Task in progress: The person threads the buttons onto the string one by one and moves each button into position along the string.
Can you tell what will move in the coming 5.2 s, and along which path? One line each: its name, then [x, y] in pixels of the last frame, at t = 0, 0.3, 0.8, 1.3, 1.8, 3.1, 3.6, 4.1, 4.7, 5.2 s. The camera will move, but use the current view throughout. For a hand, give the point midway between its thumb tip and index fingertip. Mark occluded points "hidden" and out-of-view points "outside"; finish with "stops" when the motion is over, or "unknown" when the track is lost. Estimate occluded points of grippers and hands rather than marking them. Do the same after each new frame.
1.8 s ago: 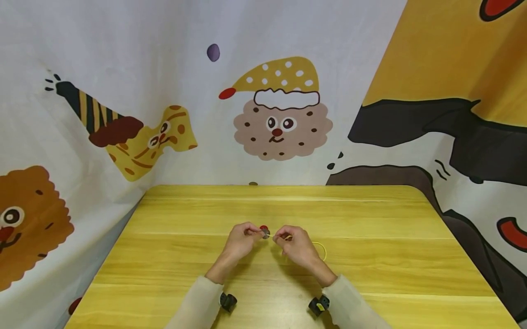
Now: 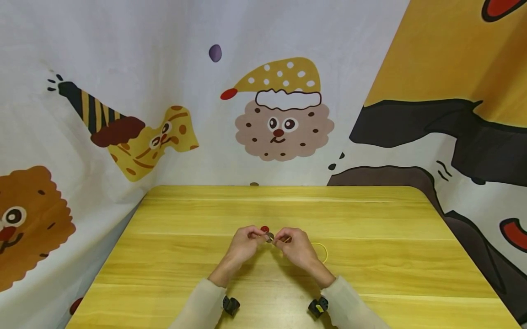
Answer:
gray-brown button: [269, 238] [270, 237] [270, 237] [272, 237] [272, 237] [273, 240] [274, 240] [274, 239] [278, 240] [281, 240]
thin yellow string: [287, 240] [287, 239] [282, 240] [276, 242] [280, 240] [280, 242] [281, 243] [281, 242] [276, 240] [276, 240]

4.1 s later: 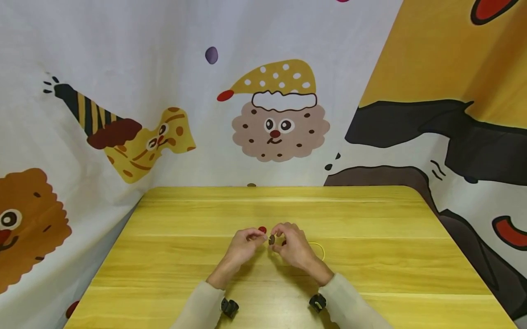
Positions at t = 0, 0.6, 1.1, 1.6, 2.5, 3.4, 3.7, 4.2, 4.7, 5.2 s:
gray-brown button: [272, 239] [276, 240] [278, 241] [278, 243] [279, 245] [282, 244] stops
right hand: [271, 243] [276, 243] [278, 243] [278, 247] [280, 248] [284, 249] stops

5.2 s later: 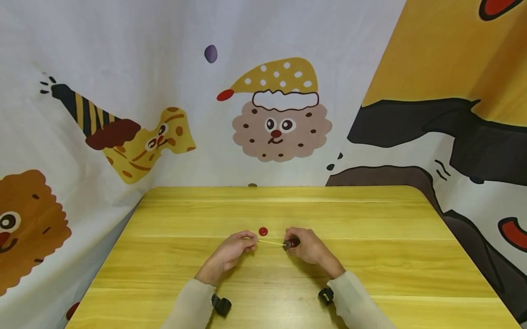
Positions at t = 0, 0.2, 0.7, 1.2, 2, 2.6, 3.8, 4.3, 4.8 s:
gray-brown button: [287, 246] [286, 245] hidden hidden [301, 243] stops
thin yellow string: [275, 243] [276, 243] [275, 244] [278, 239] [276, 243] [270, 243] [308, 245] stops
right hand: [287, 250] [286, 250] [280, 242] [272, 244] [269, 246] [272, 249] [273, 256] stops

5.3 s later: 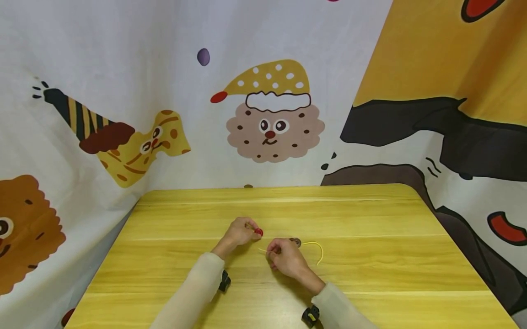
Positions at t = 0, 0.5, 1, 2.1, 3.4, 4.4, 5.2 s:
thin yellow string: [304, 243] [303, 243] [304, 243] [277, 242] stops
right hand: [269, 257] [268, 257] [269, 257] [273, 245] [271, 241] [269, 245] [267, 243]

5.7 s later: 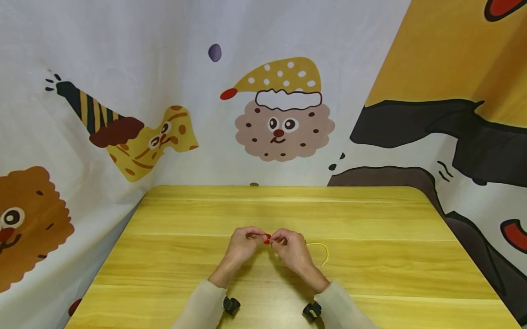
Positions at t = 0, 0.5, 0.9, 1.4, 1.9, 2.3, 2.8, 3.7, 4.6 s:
thin yellow string: [282, 241] [279, 243] [279, 243] [278, 242] [278, 242] [277, 242] [277, 241] [266, 240] [266, 244]
left hand: [267, 237] [268, 238] [269, 238] [265, 235] [267, 238] [267, 239] [266, 241] [260, 240] [255, 239]

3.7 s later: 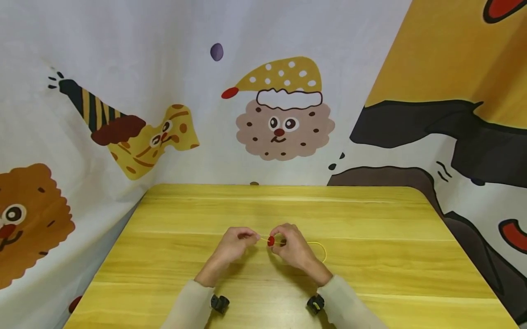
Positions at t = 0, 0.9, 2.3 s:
left hand: [260, 239] [255, 238] [246, 243]

